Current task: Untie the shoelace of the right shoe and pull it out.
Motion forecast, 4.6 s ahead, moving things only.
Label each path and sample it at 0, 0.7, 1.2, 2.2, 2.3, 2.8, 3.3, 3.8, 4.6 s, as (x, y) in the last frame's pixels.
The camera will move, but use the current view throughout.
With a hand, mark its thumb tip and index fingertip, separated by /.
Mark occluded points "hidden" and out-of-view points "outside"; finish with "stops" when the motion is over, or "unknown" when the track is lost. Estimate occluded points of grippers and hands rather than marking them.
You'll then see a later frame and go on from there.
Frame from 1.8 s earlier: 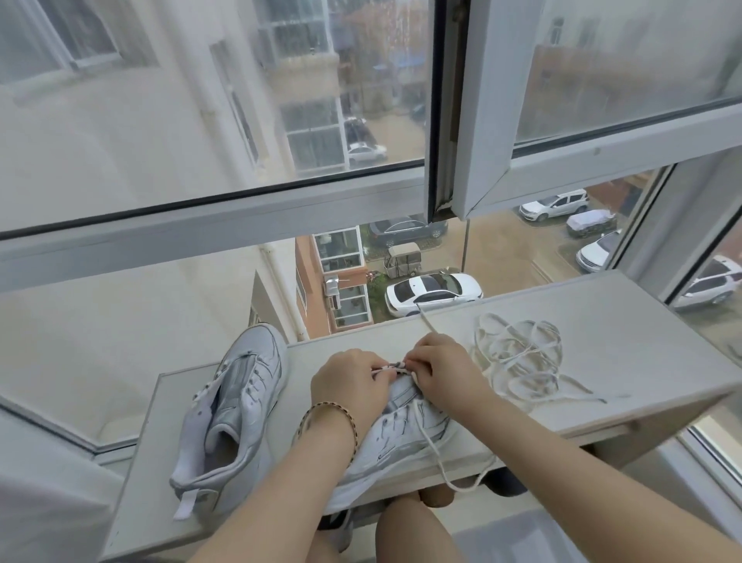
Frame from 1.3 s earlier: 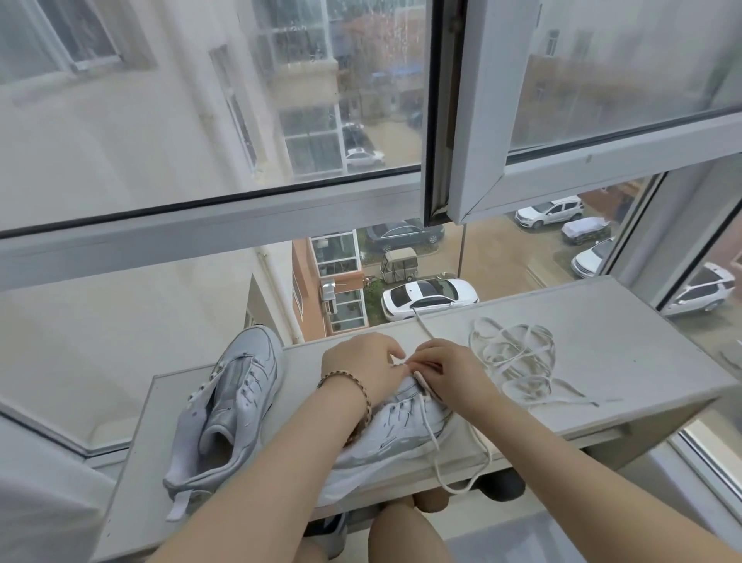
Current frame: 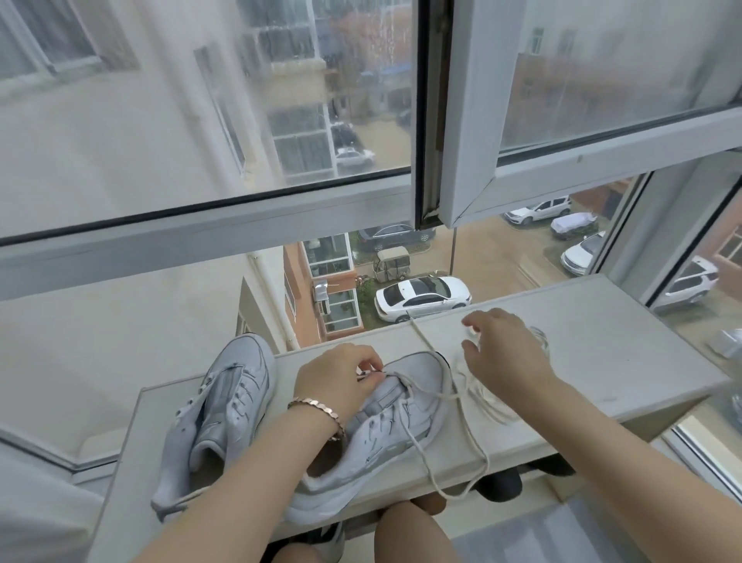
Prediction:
off-white shoelace: (454, 400) (423, 450) (420, 456) (407, 419) (406, 418) (437, 372) (400, 419) (403, 390) (422, 385)
left hand: (383, 366)/(384, 367) (377, 398)/(369, 414) (371, 397)/(357, 417) stops
right hand: (463, 333)/(460, 314) (431, 396)/(409, 389) (403, 398)/(434, 400) (401, 391)/(399, 376) (400, 385)/(404, 377) (473, 342)/(478, 335) (414, 382)/(428, 392) (402, 388)/(401, 369) (426, 375)/(426, 392)

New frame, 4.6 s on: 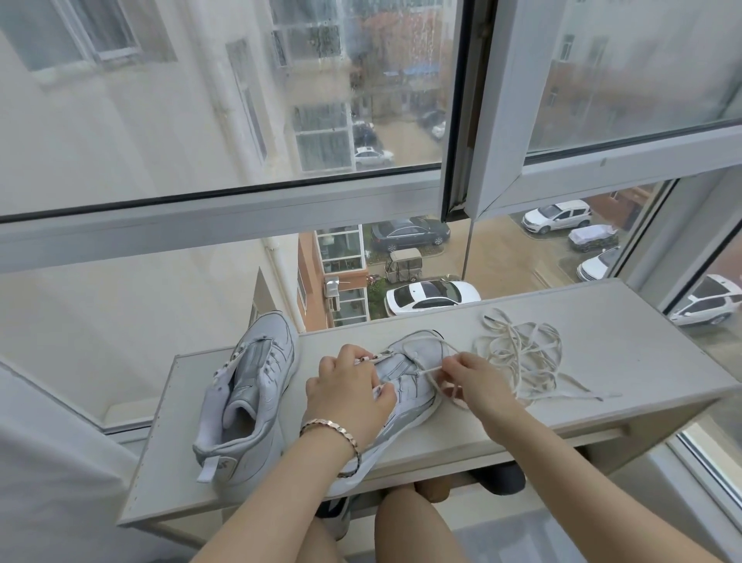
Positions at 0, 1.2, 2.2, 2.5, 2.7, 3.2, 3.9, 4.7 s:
white sneaker: (392, 410) (371, 419) (378, 419) (376, 420) (374, 421) (376, 418) (375, 412) (367, 419)
off-white shoelace: (438, 369) (424, 365) (419, 369) (423, 390) (431, 376) (406, 386) (467, 340) (399, 368)
left hand: (386, 375)/(375, 394) (419, 359)/(413, 371) (409, 379)/(408, 370) (409, 384)/(405, 368) (410, 379)/(397, 359) (392, 376)/(381, 353) (378, 368)/(364, 343) (378, 366)/(364, 344)
right hand: (443, 361)/(442, 376) (428, 362)/(442, 372) (429, 359)/(437, 374) (436, 368)/(454, 371) (422, 377)/(427, 362) (400, 357)/(405, 370) (524, 315)/(514, 323) (384, 362)/(410, 381)

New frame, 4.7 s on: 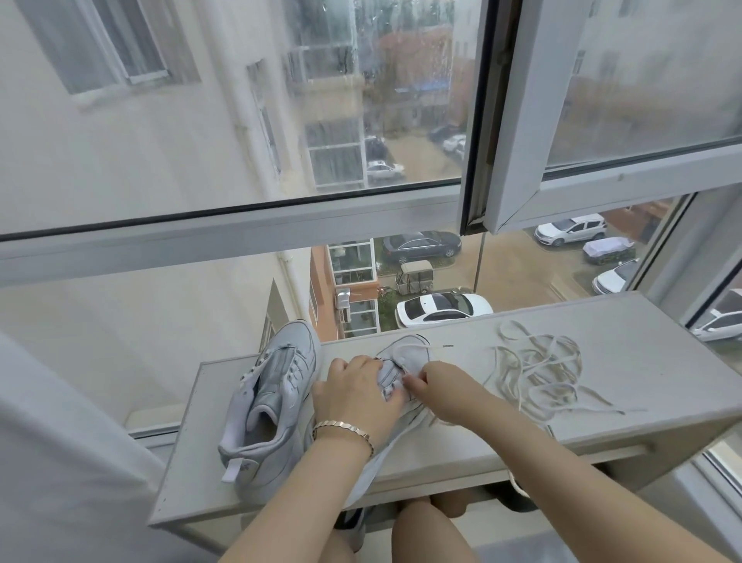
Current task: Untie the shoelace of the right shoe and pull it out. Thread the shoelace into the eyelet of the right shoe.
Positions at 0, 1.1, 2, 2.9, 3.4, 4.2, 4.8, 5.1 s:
white sneaker: (388, 427) (394, 419) (358, 422) (358, 422) (358, 422) (375, 412) (385, 397) (386, 415)
off-white shoelace: (420, 377) (466, 384) (229, 394) outside outside hidden hidden hidden
flat white shoelace: (539, 371) (539, 371) (539, 371) hidden hidden (532, 365) (563, 359) (589, 346)
left hand: (399, 375)/(385, 354) (420, 388)/(403, 334) (180, 342)/(181, 362) outside outside (376, 450)/(334, 467) (418, 422)/(390, 447) (460, 363)/(445, 329)
right hand: (404, 371)/(430, 390) (459, 304)/(460, 337) (353, 358)/(355, 383) (104, 551)/(111, 548) (154, 548)/(155, 549) (507, 399)/(525, 398) (579, 315)/(572, 322) (579, 253)/(563, 252)

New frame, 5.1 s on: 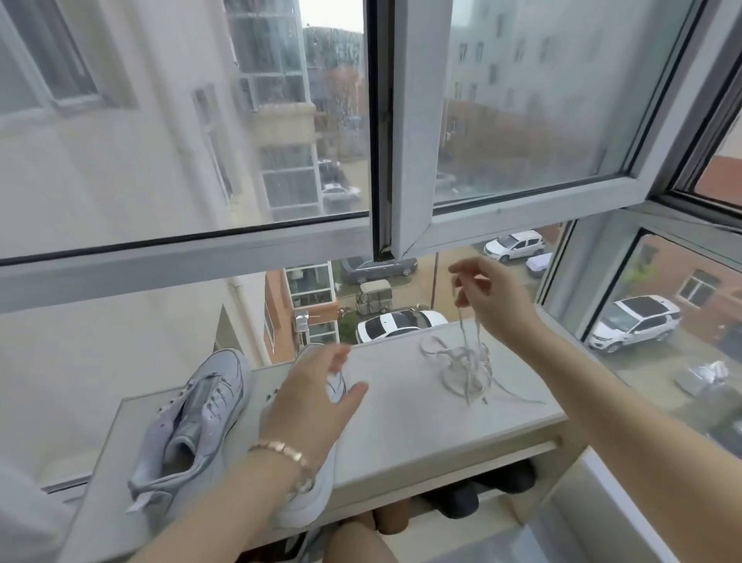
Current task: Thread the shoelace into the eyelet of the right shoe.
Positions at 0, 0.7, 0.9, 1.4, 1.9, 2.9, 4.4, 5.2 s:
flat white shoelace: (467, 354) (355, 284) (334, 362) (293, 305) (333, 321) (398, 330) (364, 395) (349, 428)
left hand: (365, 377)/(353, 347) (213, 267)/(202, 274) (259, 256)/(249, 274) (158, 270)/(154, 288) (195, 295)/(208, 321) (215, 356)/(200, 384) (315, 366)/(307, 365) (301, 385)/(308, 384)
right hand: (465, 275)/(450, 275) (483, 293)/(475, 290) (374, 317)/(376, 295) (369, 338)/(370, 355) (477, 338)/(470, 329) (422, 277)/(432, 294) (333, 365)/(344, 384) (329, 387)/(329, 397)

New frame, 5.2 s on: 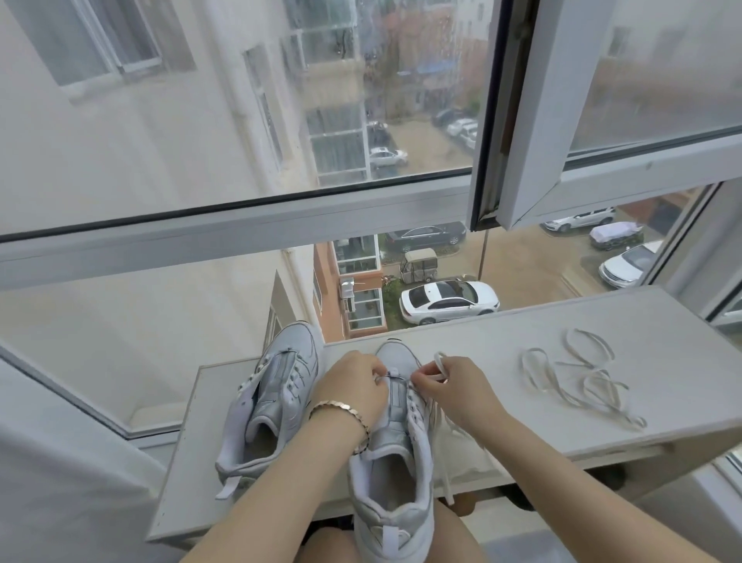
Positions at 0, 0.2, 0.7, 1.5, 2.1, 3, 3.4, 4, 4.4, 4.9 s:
white sneaker: (392, 450) (391, 449) (392, 449) (390, 452) (390, 453) (397, 448) (400, 445) (387, 473) stops
flat white shoelace: (441, 424) (439, 427) (438, 430) (438, 430) (436, 430) (362, 352) (299, 354) (444, 372) (386, 308) (434, 334)
left hand: (383, 370)/(389, 368) (389, 367)/(393, 373) (386, 362)/(393, 370) (390, 370)/(390, 368) (379, 371)/(393, 368) (294, 315)/(305, 318) (110, 284)/(115, 291) (418, 308)/(431, 289) (239, 335)/(257, 331) (387, 303)/(399, 276)
right hand: (413, 374)/(412, 385) (414, 371)/(424, 380) (413, 364)/(425, 380) (411, 371)/(410, 382) (405, 369)/(395, 369) (386, 375)/(384, 372) (387, 371)/(389, 372) (385, 278)/(405, 333) (473, 279)/(503, 317) (406, 287)/(412, 339)

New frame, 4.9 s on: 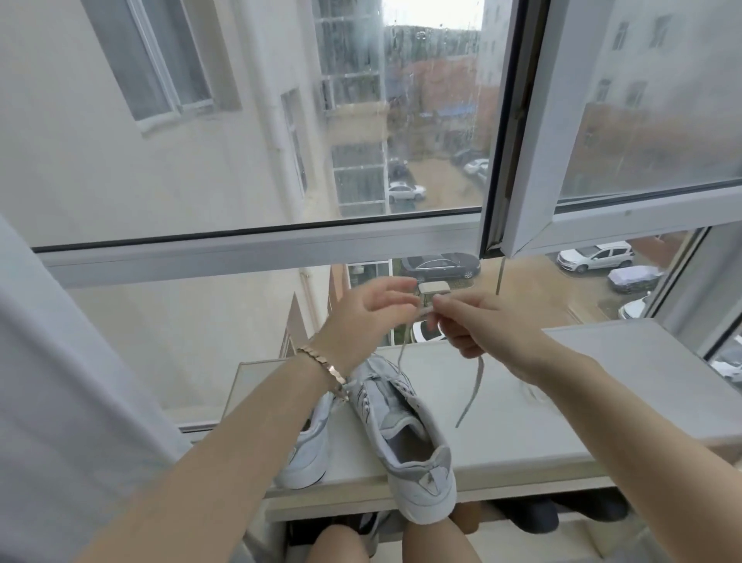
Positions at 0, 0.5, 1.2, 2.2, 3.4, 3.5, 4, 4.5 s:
flat white shoelace: (446, 331) (448, 327) (414, 353) (386, 355) (392, 339) (398, 322) (413, 334) (399, 335)
left hand: (411, 306)/(421, 285) (387, 316)/(397, 340) (386, 314)/(385, 303) (401, 319)/(364, 279) (399, 308)/(409, 333) (406, 311)/(410, 335) (382, 330)/(392, 344) (396, 378)/(361, 364)
right hand: (425, 295)/(429, 332) (452, 336)/(421, 326) (390, 316)/(382, 338) (392, 313)/(379, 319) (393, 304)/(380, 321) (393, 298)/(376, 311) (409, 293)/(423, 315) (395, 297)/(411, 325)

